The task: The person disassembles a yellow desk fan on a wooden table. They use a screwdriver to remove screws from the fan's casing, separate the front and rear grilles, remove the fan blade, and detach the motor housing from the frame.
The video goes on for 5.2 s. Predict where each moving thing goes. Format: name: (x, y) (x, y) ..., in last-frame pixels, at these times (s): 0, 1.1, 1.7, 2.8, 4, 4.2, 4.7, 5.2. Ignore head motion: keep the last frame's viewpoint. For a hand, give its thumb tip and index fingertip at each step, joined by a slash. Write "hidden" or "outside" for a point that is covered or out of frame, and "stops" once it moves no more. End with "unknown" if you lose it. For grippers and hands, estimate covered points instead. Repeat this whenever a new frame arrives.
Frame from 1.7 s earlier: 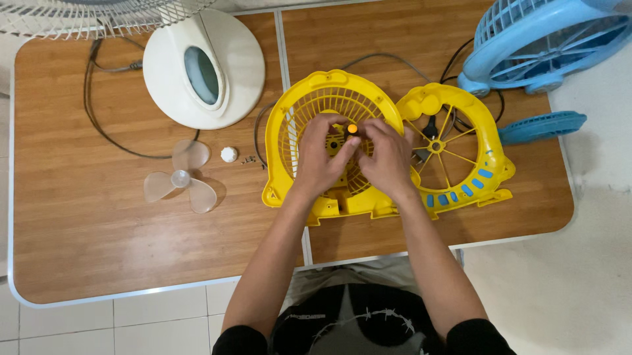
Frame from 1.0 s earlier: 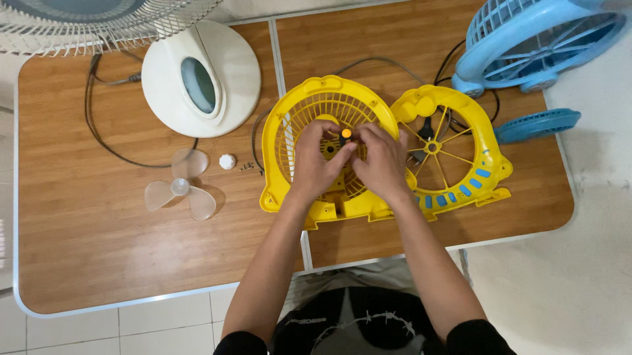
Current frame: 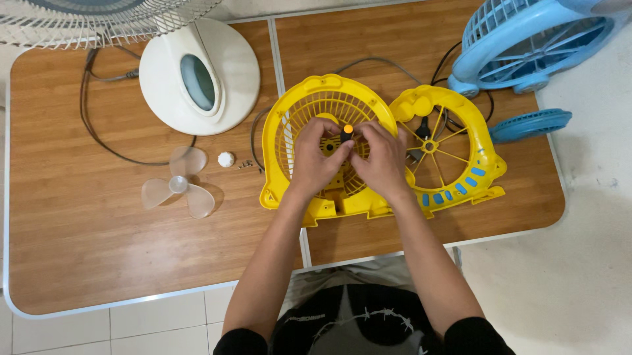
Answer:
black and orange screwdriver: (347, 133) (345, 139) (351, 142) (311, 137) (313, 140) (312, 132) (315, 112) (310, 88)
yellow slotted motor cover: (331, 149) (331, 149) (331, 149) (331, 149) (330, 141) (331, 130) (333, 104) (328, 73)
yellow rear fan grille with motor: (330, 148) (330, 148) (330, 148) (334, 146) (331, 147) (331, 146) (335, 127) (334, 98)
left hand: (350, 143)/(337, 132) (356, 146)/(341, 130) (357, 151)/(345, 133) (316, 144)/(316, 121) (318, 167)/(311, 126) (319, 159)/(311, 117) (322, 134)/(313, 87) (318, 107)/(310, 59)
right hand: (350, 150)/(354, 135) (350, 153)/(354, 135) (353, 155)/(353, 135) (358, 171)/(342, 134) (348, 162)/(343, 120) (349, 157)/(344, 112) (350, 131)/(347, 82) (347, 105)/(343, 55)

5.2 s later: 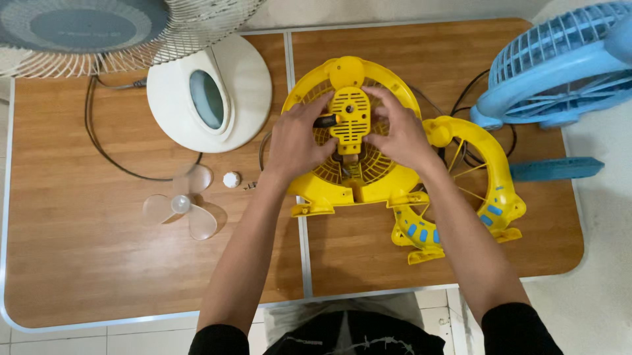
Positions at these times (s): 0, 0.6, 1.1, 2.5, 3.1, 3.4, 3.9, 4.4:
black and orange screwdriver: (327, 121) (311, 139) (300, 170) (298, 178) (292, 177) (287, 180) (252, 183) (192, 193)
yellow slotted motor cover: (349, 110) (348, 129) (337, 161) (336, 169) (330, 170) (320, 172) (283, 172) (222, 180)
long metal screw: hidden hidden hidden (354, 183) (350, 182) (339, 180) (305, 176) (250, 162)
long metal screw: hidden hidden (322, 171) (321, 182) (316, 184) hidden hidden hidden
left hand: (333, 141)/(330, 92) (329, 167)/(322, 114) (320, 183)/(313, 147) (321, 188)/(311, 157) (317, 189)/(304, 157) (316, 184)/(298, 154) (281, 182)/(261, 158) (211, 186)/(202, 175)
right hand: (362, 140)/(364, 90) (367, 144)/(364, 104) (357, 176)/(357, 138) (359, 185)/(356, 156) (355, 183)/(351, 154) (339, 182)/(349, 154) (305, 178)/(304, 171) (253, 168)/(249, 157)

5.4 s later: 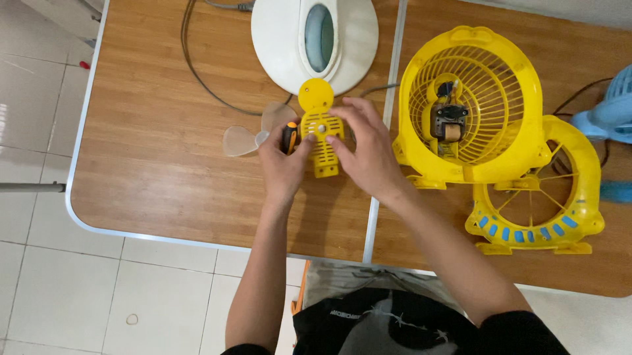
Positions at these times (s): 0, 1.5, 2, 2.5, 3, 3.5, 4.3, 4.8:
black and orange screwdriver: (289, 137) (307, 147) (304, 146) (287, 141) (272, 132) (264, 128) (264, 142) (212, 134)
yellow slotted motor cover: (321, 130) (333, 135) (333, 132) (320, 128) (306, 121) (301, 119) (311, 129) (285, 138)
translucent three-blade propeller: (263, 140) (263, 140) (263, 140) (263, 140) (263, 140) (263, 140) (252, 139) (206, 135)
long metal screw: hidden hidden (327, 143) (353, 116) hidden hidden hidden hidden
left hand: (311, 135)/(301, 122) (328, 157)/(316, 123) (327, 157)/(314, 123) (315, 142)/(299, 122) (301, 134)/(287, 114) (289, 130)/(280, 111) (272, 146)/(262, 132) (220, 137)/(206, 126)
right hand: (330, 140)/(335, 118) (327, 153)/(337, 147) (329, 150)/(336, 144) (352, 118)/(358, 113) (345, 120)/(342, 112) (325, 107)/(330, 105) (318, 130)/(323, 111) (295, 140)/(299, 121)

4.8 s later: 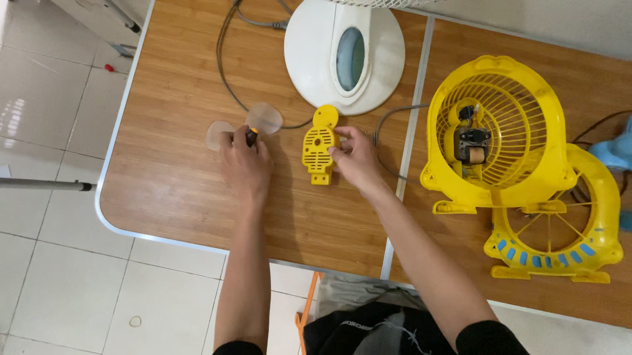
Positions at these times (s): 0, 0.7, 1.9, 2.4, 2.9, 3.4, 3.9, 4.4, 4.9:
black and orange screwdriver: (251, 137) (306, 146) (489, 184) (476, 190) (472, 211) (493, 154) (477, 152) (479, 155) (483, 156)
yellow rear fan grille with motor: (496, 134) (496, 134) (500, 130) (492, 141) (492, 167) (479, 172) (475, 172) (481, 172) (481, 172)
left hand: (259, 140)/(247, 129) (323, 164)/(305, 133) (493, 197)/(491, 173) (470, 213)/(470, 187) (471, 240)/(468, 212) (490, 164)/(506, 141) (477, 162)/(485, 143) (481, 166)/(490, 146) (483, 166)/(493, 146)
right hand: (331, 149)/(335, 131) (330, 151)/(330, 137) (507, 199)/(508, 181) (490, 202)/(490, 191) (496, 215)/(493, 210) (479, 182)/(482, 163) (474, 176)/(480, 164) (482, 171)/(481, 166) (478, 172)/(487, 168)

